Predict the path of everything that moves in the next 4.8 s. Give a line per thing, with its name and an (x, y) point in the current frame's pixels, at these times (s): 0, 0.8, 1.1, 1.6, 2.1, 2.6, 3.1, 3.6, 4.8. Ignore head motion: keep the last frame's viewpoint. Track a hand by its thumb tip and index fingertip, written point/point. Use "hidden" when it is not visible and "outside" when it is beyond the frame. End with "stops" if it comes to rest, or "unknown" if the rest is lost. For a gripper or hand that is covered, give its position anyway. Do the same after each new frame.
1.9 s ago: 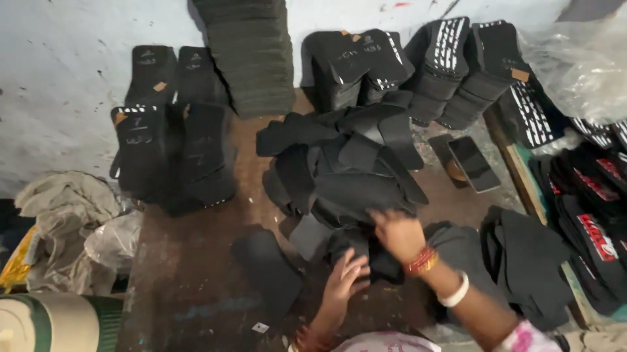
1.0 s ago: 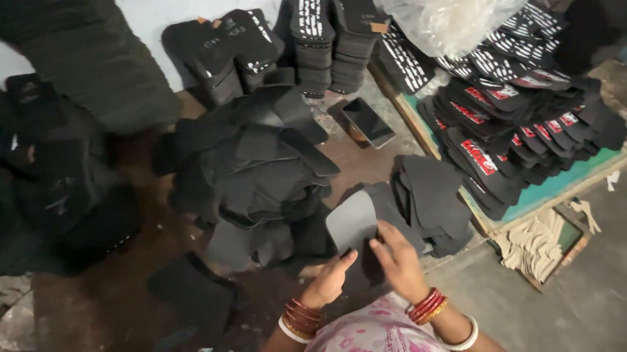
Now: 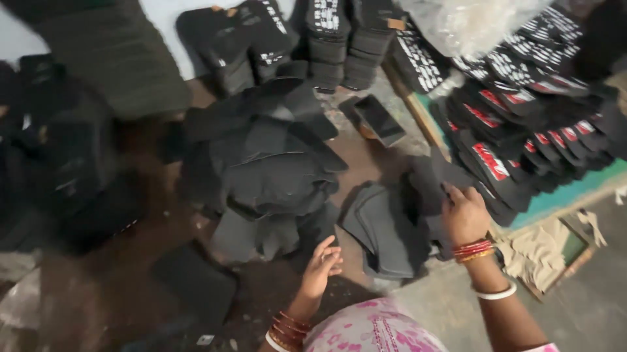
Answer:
small bunch of black fabric panels: hidden (287, 182) (306, 216) (310, 216) (309, 229) (325, 228) (333, 228) (346, 237) (328, 236)
left hand: (334, 255)/(333, 239) (295, 257)/(306, 252) (298, 237)/(317, 226) (310, 254)/(319, 238) (317, 252)/(328, 239) (325, 257)/(325, 237) (334, 270)/(344, 246) (333, 257)/(330, 239) (324, 237)/(323, 232)
right hand: (438, 199)/(438, 186) (307, 199)/(298, 180) (350, 269)/(325, 249) (332, 242)/(338, 212) (335, 243)/(333, 227) (361, 232)/(366, 221) (360, 247)/(369, 229) (404, 222)/(412, 211) (385, 220)/(384, 218)

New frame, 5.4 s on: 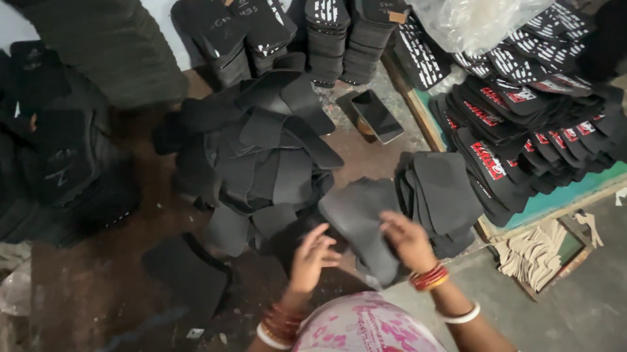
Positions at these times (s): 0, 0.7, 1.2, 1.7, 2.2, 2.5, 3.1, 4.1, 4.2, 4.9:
small bunch of black fabric panels: (361, 227) (384, 222) (384, 222) hidden hidden hidden hidden hidden hidden hidden
black fabric shoe panel: (279, 230) (299, 237) (317, 217) (388, 221) (389, 220) (390, 218) (391, 216) (391, 216) (391, 216) hidden
small bunch of black fabric panels: hidden (315, 144) (315, 144) (315, 144) (322, 143) (321, 171) (319, 208) (320, 207) (322, 221) (319, 215)
left hand: (325, 241)/(328, 238) (293, 257)/(287, 247) (318, 238)/(326, 237) (321, 255)/(319, 240) (291, 261)/(295, 254) (319, 245)/(320, 232) (331, 251)/(340, 234) (330, 233)/(332, 227) (319, 234)/(330, 233) (320, 230)/(324, 226)
right hand: (387, 228)/(384, 217) (314, 242)/(319, 229) (332, 250)/(328, 233) (394, 210)/(399, 188) (337, 171)/(338, 147) (351, 194)/(346, 175) (352, 237)/(359, 213) (354, 243)/(357, 229) (357, 239)/(360, 235) (395, 221)/(396, 215)

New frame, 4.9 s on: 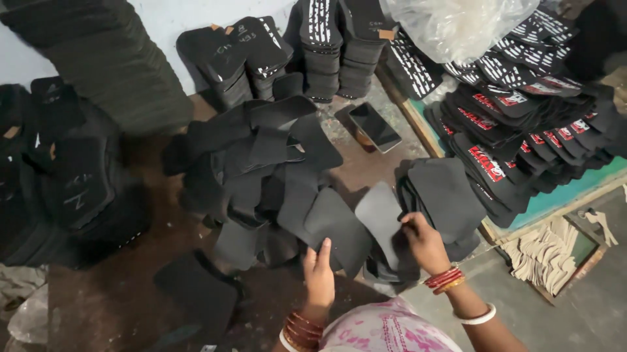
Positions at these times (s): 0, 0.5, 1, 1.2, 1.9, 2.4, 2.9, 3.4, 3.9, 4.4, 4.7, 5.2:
small bunch of black fabric panels: (328, 225) (339, 221) (352, 221) (379, 219) (387, 226) (387, 226) hidden hidden hidden hidden hidden hidden
black fabric shoe panel: hidden (410, 191) (451, 193) (451, 193) (451, 193) (451, 193) (451, 193) (451, 193) hidden hidden hidden hidden
black fabric shoe panel: hidden hidden (300, 184) (300, 184) (300, 184) (311, 185) (337, 227) (374, 222) (445, 192) (452, 197) stops
black fabric shoe panel: hidden hidden hidden hidden hidden hidden hidden hidden hidden (274, 194) (289, 199) (339, 215)
left hand: (329, 241)/(333, 236) (341, 242)/(346, 253) (357, 245)/(358, 253) (358, 253)/(362, 236) (294, 272)/(299, 264) (300, 267)/(304, 259) (345, 229)/(361, 213) (345, 232)/(355, 223) (345, 228)/(335, 217) (279, 267)/(284, 260) (278, 249)/(294, 242) (323, 241)/(348, 233)
right hand: (403, 228)/(403, 222) (427, 215)/(432, 208) (375, 250)/(378, 224) (390, 238)/(386, 223) (389, 198)/(391, 184) (333, 194)/(340, 194) (365, 244)/(370, 220) (391, 234)/(399, 227) (445, 202)/(452, 190) (275, 212)/(268, 186) (316, 224)/(302, 217) (344, 263)/(351, 231)

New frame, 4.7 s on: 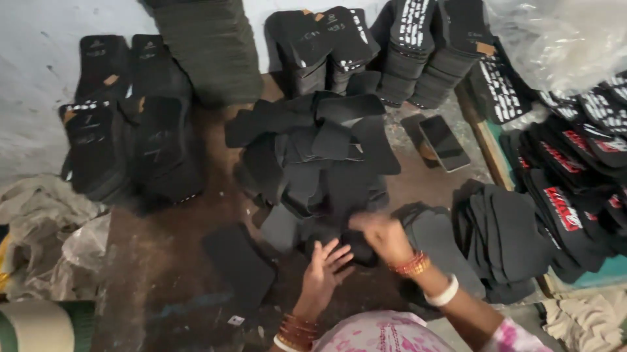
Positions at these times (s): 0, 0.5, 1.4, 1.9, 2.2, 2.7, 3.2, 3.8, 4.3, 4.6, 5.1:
black fabric shoe panel: (348, 200) (409, 222) (453, 242) (429, 249) (515, 225) (528, 237) stops
black fabric shoe panel: hidden (386, 223) (403, 238) (434, 245) (454, 250) (454, 250) (454, 250) (454, 250) hidden hidden hidden
bunch of black and grey fabric panels: hidden hidden hidden hidden hidden (325, 189) (332, 212) (333, 214) (342, 209) (347, 211) (378, 214)
left hand: (322, 247)/(337, 243) (368, 247)/(393, 244) (370, 243)/(374, 244) (391, 257)/(390, 243) (366, 265)/(364, 251) (333, 268)/(338, 265) (334, 242)/(335, 234) (342, 250)/(328, 225) (343, 252)/(330, 229) (347, 244)/(335, 224) (385, 254)/(389, 238)
right hand: (366, 230)/(353, 220) (395, 274)/(407, 243) (447, 255)/(447, 238) (433, 263)/(438, 239) (495, 224)/(514, 200) (343, 204)/(335, 176) (371, 221)/(355, 208) (372, 207)/(377, 211) (388, 193)/(397, 170) (386, 207)/(389, 181) (399, 247)/(420, 205)

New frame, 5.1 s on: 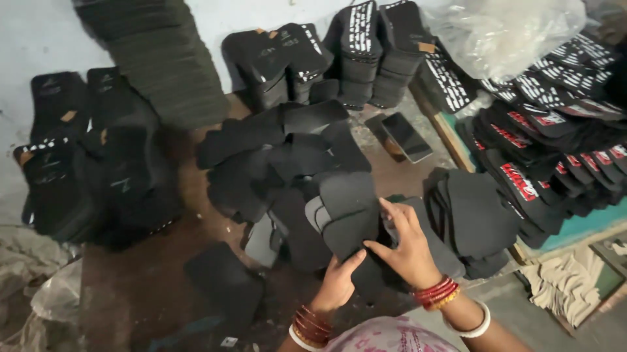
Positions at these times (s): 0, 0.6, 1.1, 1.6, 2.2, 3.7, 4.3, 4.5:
bunch of black and grey fabric panels: (345, 215) (354, 233) (350, 243) (358, 241) (357, 233) (350, 233) (353, 230) (355, 237)
left hand: (358, 253)/(361, 237) (363, 247)/(375, 236) (350, 253)/(356, 246) (355, 255)/(365, 246) (367, 262)/(370, 245) (355, 256)/(363, 249) stops
right hand: (368, 244)/(381, 200) (380, 251)/(380, 229) (430, 231)/(433, 208) (391, 250)/(399, 244) (390, 239)/(401, 228) (386, 253)/(391, 224) (388, 257)/(392, 231) (402, 255)/(400, 246)

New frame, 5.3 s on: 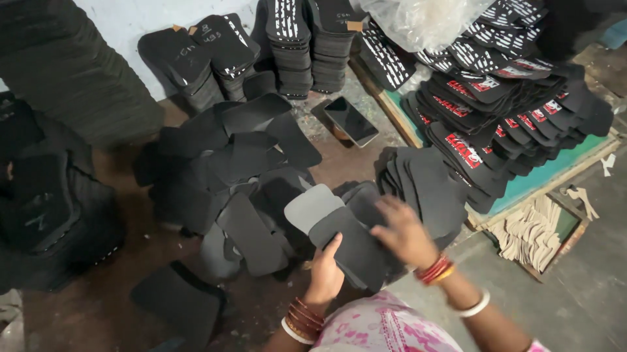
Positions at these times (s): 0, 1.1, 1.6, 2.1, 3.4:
bunch of black and grey fabric panels: (335, 230) (321, 233) (341, 236) (348, 237) (328, 228)
left hand: (343, 252)/(344, 234) (321, 238)/(329, 230) (335, 254)/(336, 235) (332, 238)/(343, 228) (325, 246)/(321, 227)
right hand: (379, 228)/(388, 198) (358, 246)/(356, 220) (391, 238)/(389, 226) (376, 252)/(374, 241) (371, 238)/(375, 227)

